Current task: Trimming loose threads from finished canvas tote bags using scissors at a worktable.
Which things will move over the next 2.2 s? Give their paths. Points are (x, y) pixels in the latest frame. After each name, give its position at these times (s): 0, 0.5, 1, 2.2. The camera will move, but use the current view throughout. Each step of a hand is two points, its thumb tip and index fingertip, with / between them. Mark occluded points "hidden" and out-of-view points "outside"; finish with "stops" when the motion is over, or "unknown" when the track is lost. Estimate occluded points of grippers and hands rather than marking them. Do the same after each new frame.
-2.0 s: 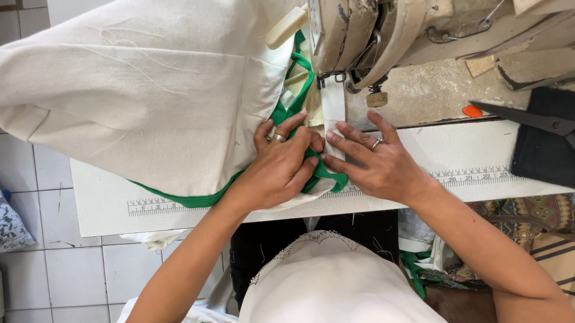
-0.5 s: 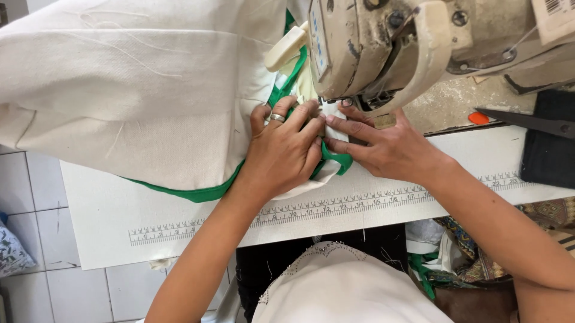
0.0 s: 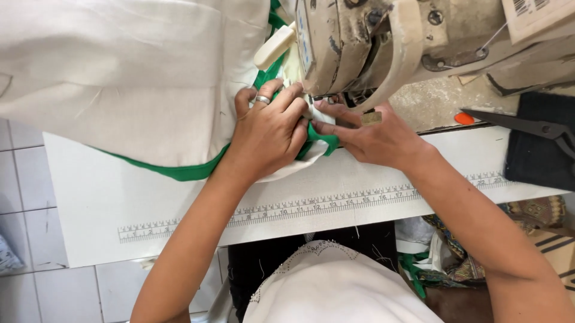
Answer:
white canvas tote bag with green handles: (166, 81) (206, 165) (197, 142) (208, 132)
left hand: (305, 121)/(300, 113) (308, 225)/(306, 230) (325, 176)/(308, 146) (315, 175)/(320, 131)
right hand: (339, 138)/(314, 132) (335, 146)/(316, 130) (326, 158)/(319, 154) (334, 127)/(326, 113)

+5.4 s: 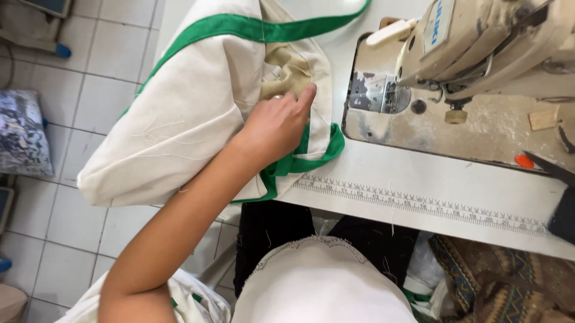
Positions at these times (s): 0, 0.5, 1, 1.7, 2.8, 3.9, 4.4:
white canvas tote bag with green handles: (216, 108) (221, 102) (228, 97) (226, 102) (225, 94) (233, 92) (224, 89)
large black scissors: (554, 169) (517, 201) (495, 220) (382, 139) (385, 154) (386, 152) (378, 192)
left hand: (302, 122)/(307, 96) (310, 96)/(306, 96) (312, 88)/(307, 90) (310, 86)/(306, 88) (330, 84)/(325, 84) (331, 70)/(326, 74) (315, 98)/(321, 104)

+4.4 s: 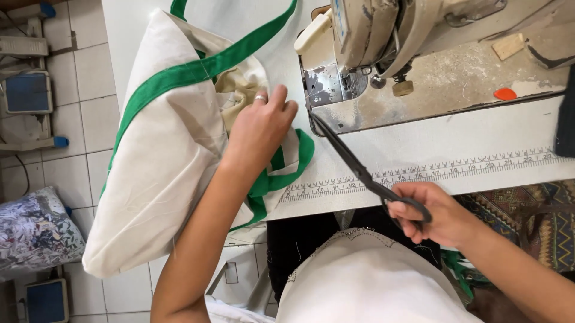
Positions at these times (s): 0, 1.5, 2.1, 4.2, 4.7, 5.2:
white canvas tote bag with green handles: (184, 139) (170, 150) (169, 155) (178, 158) (178, 158) (192, 160)
large black scissors: (367, 178) (327, 172) (332, 170) hidden (525, 63) hidden
left hand: (273, 112)/(279, 116) (242, 128)/(239, 124) (256, 143)/(254, 145) (344, 84)/(336, 81) (328, 79)/(323, 76) (160, 216)/(133, 202)
right hand: (392, 207)/(395, 215) (350, 216)/(366, 208) (353, 215)/(368, 209) unknown

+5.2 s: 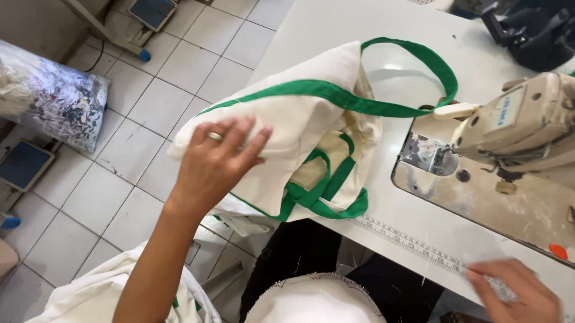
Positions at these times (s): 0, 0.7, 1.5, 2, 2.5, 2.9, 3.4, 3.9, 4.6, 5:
white canvas tote bag with green handles: (283, 135) (300, 151) (328, 114) (349, 123) (352, 129) (352, 136) (360, 126) (353, 130) (314, 137) (309, 155)
large black scissors: hidden hidden hidden hidden outside (396, 250) (406, 252) (435, 256) (449, 262) (404, 218)
left hand: (260, 155)/(261, 131) (116, 125)/(137, 147) (168, 158)/(147, 127) (272, 198)/(272, 193) (287, 228)/(289, 229) (295, 231)/(295, 235) (314, 152)/(311, 128) (176, 126)/(152, 118) (223, 99)/(237, 98) (212, 139)/(218, 127)
right hand: (470, 271)/(472, 271) (318, 208)/(332, 208) (384, 201)/(383, 189) unknown

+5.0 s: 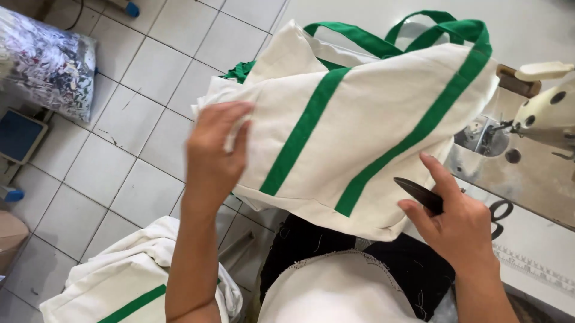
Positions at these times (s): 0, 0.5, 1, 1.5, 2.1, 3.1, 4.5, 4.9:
left hand: (246, 121)/(252, 106) (242, 72)/(240, 71) outside/(257, 22) (262, 12)/(272, 6) (142, 16)/(147, 46) (268, 54)/(256, 52) (275, 106)/(278, 105) (198, 52)/(137, 16)
right hand: (403, 205)/(426, 160) (392, 210)/(402, 161) (396, 215)/(405, 167) stops

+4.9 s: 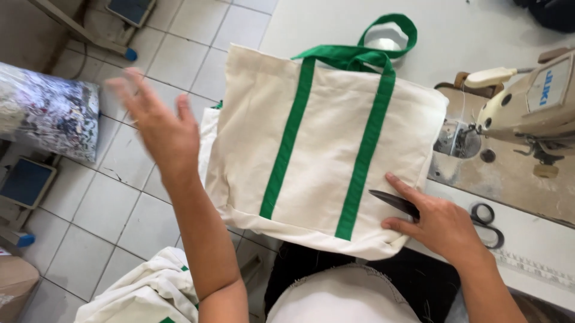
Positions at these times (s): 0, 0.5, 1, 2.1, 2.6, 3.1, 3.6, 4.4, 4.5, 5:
white canvas tote bag with green handles: (323, 151) (325, 152) (321, 155) (311, 158) (316, 149) (318, 153) (335, 71) (308, 139) (308, 139) (302, 142)
large black scissors: (438, 215) (436, 215) (438, 216) (437, 216) (456, 226) (546, 260) (557, 275) (531, 259) (535, 261) (461, 249)
left hand: (181, 94)/(124, 71) (169, 62)/(181, 67) (280, 66)/(282, 64) (403, 106)/(398, 106) (394, 115)/(395, 98) (341, 235)/(384, 208) (134, 29)/outside (227, 124)/(228, 117) (250, 150)/(251, 147) (269, 202)/(270, 205)
right hand: (384, 225)/(388, 176) (382, 226)/(388, 176) (384, 225)/(389, 176) (379, 225)/(389, 173) (404, 221)/(419, 187) (513, 254)/(533, 233) (523, 267)/(536, 249) (522, 257)/(512, 248) (529, 258)/(518, 249) (438, 247)/(433, 235)

